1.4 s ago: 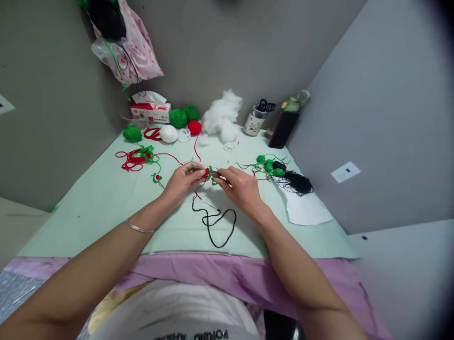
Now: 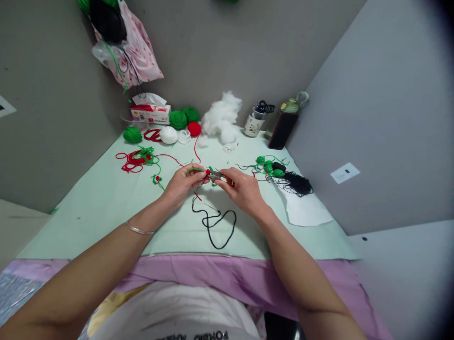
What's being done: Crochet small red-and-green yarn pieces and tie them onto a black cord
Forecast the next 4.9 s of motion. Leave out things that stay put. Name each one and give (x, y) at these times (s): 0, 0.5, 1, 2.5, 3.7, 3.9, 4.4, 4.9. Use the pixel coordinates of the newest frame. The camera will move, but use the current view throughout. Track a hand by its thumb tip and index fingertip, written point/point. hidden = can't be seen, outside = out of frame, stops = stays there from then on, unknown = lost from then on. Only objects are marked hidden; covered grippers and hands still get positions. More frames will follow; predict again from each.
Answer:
red-handled thread snips: (222, 178) (223, 178) (223, 178) (250, 189) (250, 189) (250, 189) (250, 189) hidden
black cord: (215, 221) (215, 221) (215, 221) (211, 221) (221, 174) (231, 199) (211, 196) (208, 188)
small red-and-green crocheted piece: (207, 174) (208, 175) (208, 176) (196, 166) (194, 167) (193, 168) hidden hidden
left hand: (209, 173)/(205, 171) (210, 175)/(206, 173) (210, 176)/(206, 174) (195, 163)/(193, 162) (202, 176)/(200, 192) (210, 214)/(207, 221) (214, 181)/(215, 175) (201, 163)/(200, 173)
right hand: (216, 181)/(218, 176) (216, 181)/(217, 177) (217, 180)/(217, 179) (217, 208)/(217, 213) (278, 153)/(282, 147) (251, 159)/(246, 157) (217, 183)/(216, 184) (219, 176)/(216, 177)

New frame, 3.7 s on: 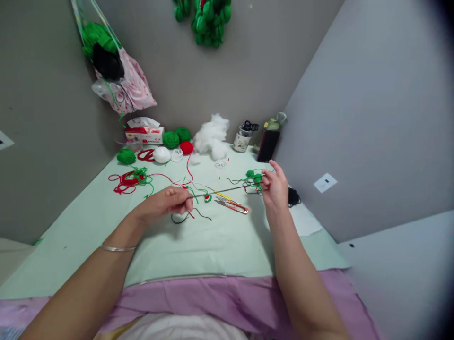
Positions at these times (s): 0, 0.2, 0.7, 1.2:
black cord: (211, 193) (222, 216) (203, 214) (199, 207)
left hand: (193, 196)/(192, 211) (202, 233)/(200, 240) (205, 199)/(207, 193) (192, 183)/(192, 192)
right hand: (263, 169)/(266, 164) (239, 176)/(235, 174) (209, 200)/(209, 201) (211, 194)/(208, 194)

